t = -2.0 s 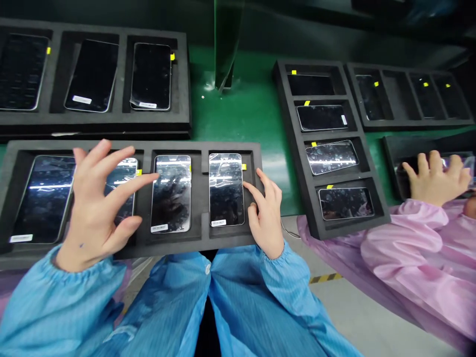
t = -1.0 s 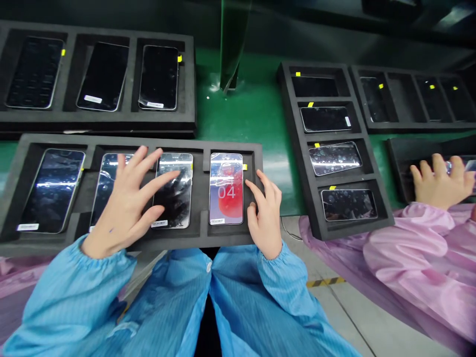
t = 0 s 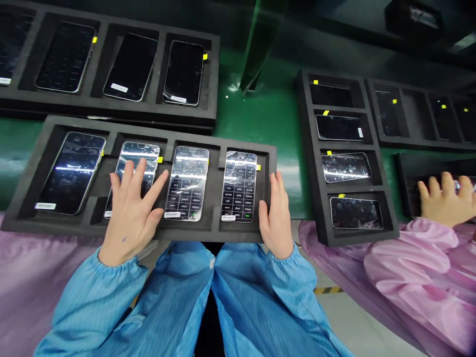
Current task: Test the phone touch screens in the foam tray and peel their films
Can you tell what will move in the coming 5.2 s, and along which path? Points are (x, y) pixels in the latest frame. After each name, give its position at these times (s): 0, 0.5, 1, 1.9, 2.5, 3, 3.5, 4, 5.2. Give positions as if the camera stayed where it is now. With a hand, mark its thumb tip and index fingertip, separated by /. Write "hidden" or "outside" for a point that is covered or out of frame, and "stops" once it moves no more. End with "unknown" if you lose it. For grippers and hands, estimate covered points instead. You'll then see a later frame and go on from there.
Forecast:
left hand: (162, 205)/(166, 172) (182, 218)/(190, 182) (201, 207)/(216, 192) (198, 182)/(213, 168) (191, 183)/(198, 170) (199, 180)/(206, 158) (206, 181)/(218, 157) (208, 179)/(222, 157) (195, 195)/(203, 178)
right hand: (265, 201)/(272, 173) (286, 208)/(289, 180) (278, 211)/(267, 217) (263, 187)/(257, 175) (266, 186)/(258, 179) (252, 181)/(249, 165) (263, 181)/(261, 166) (274, 181)/(270, 170) (264, 196)/(254, 189)

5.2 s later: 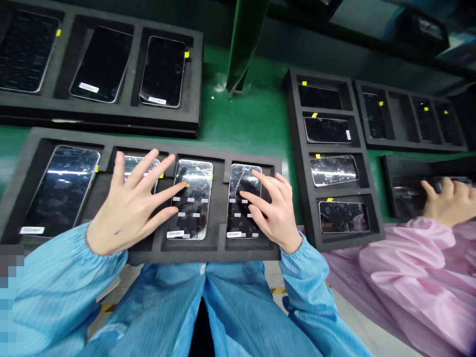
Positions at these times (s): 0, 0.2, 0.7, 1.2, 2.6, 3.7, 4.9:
left hand: (176, 204)/(185, 185) (167, 205)/(177, 189) (182, 224)/(191, 203) (162, 233)/(179, 208) (153, 257)/(179, 224) (148, 284)/(172, 240) unknown
right hand: (250, 203)/(240, 196) (243, 211)/(234, 205) (264, 210)/(249, 208) (257, 211)/(245, 207) (249, 224)/(236, 219) (248, 246)/(235, 239) (275, 247)/(255, 239)

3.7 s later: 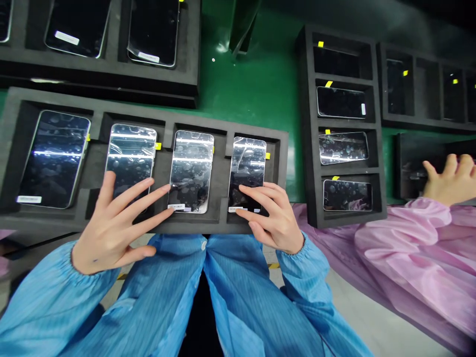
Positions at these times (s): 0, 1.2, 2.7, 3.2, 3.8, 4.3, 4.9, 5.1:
right hand: (251, 219)/(237, 213) (278, 220)/(258, 214) (279, 154)/(267, 149) (274, 153)/(265, 147) (257, 154)/(252, 148) (244, 155)/(239, 146) (238, 154)/(235, 145) (238, 157)/(235, 148)

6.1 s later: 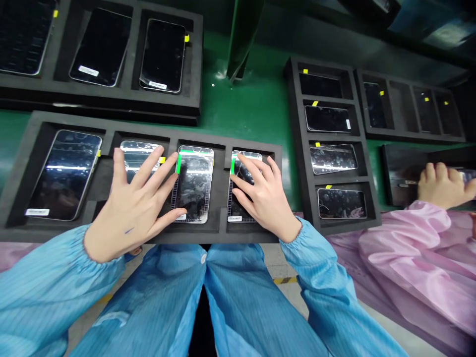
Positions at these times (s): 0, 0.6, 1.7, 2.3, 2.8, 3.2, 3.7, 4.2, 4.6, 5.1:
left hand: (186, 207)/(179, 176) (184, 227)/(181, 194) (182, 260)/(177, 222) (186, 262)/(182, 224) (193, 265)/(191, 225) (202, 265)/(204, 223) (205, 264)/(208, 223) (205, 265)/(209, 224) (208, 263)/(212, 222) (208, 246)/(213, 211)
right hand: (234, 189)/(230, 179) (234, 203)/(231, 193) (234, 231)/(230, 222) (235, 233)/(231, 224) (244, 233)/(239, 224) (252, 233)/(246, 224) (258, 235)/(251, 224) (262, 235)/(255, 225) (260, 236)/(256, 224) (259, 227)/(256, 213)

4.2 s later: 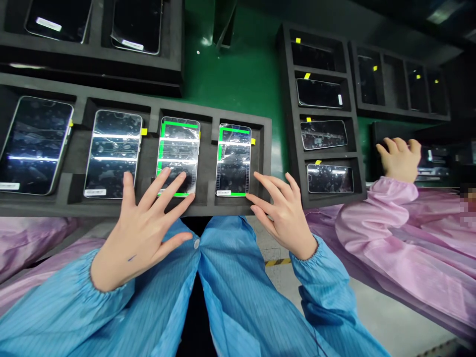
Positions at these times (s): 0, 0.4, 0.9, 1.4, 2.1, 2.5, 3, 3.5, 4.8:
left hand: (194, 233)/(198, 195) (197, 232)/(200, 194) (197, 216)/(202, 183) (199, 202)/(200, 172) (200, 173)/(203, 148) (198, 156)/(208, 137) (195, 143)/(203, 129) (196, 139)/(208, 128) (131, 144)/(124, 101)
right hand: (252, 205)/(246, 198) (250, 207)/(246, 197) (248, 198)/(247, 186) (248, 188)/(246, 176) (247, 170)/(245, 159) (246, 159)/(246, 150) (246, 147)/(247, 139) (247, 141)/(246, 132) (253, 170)/(248, 165)

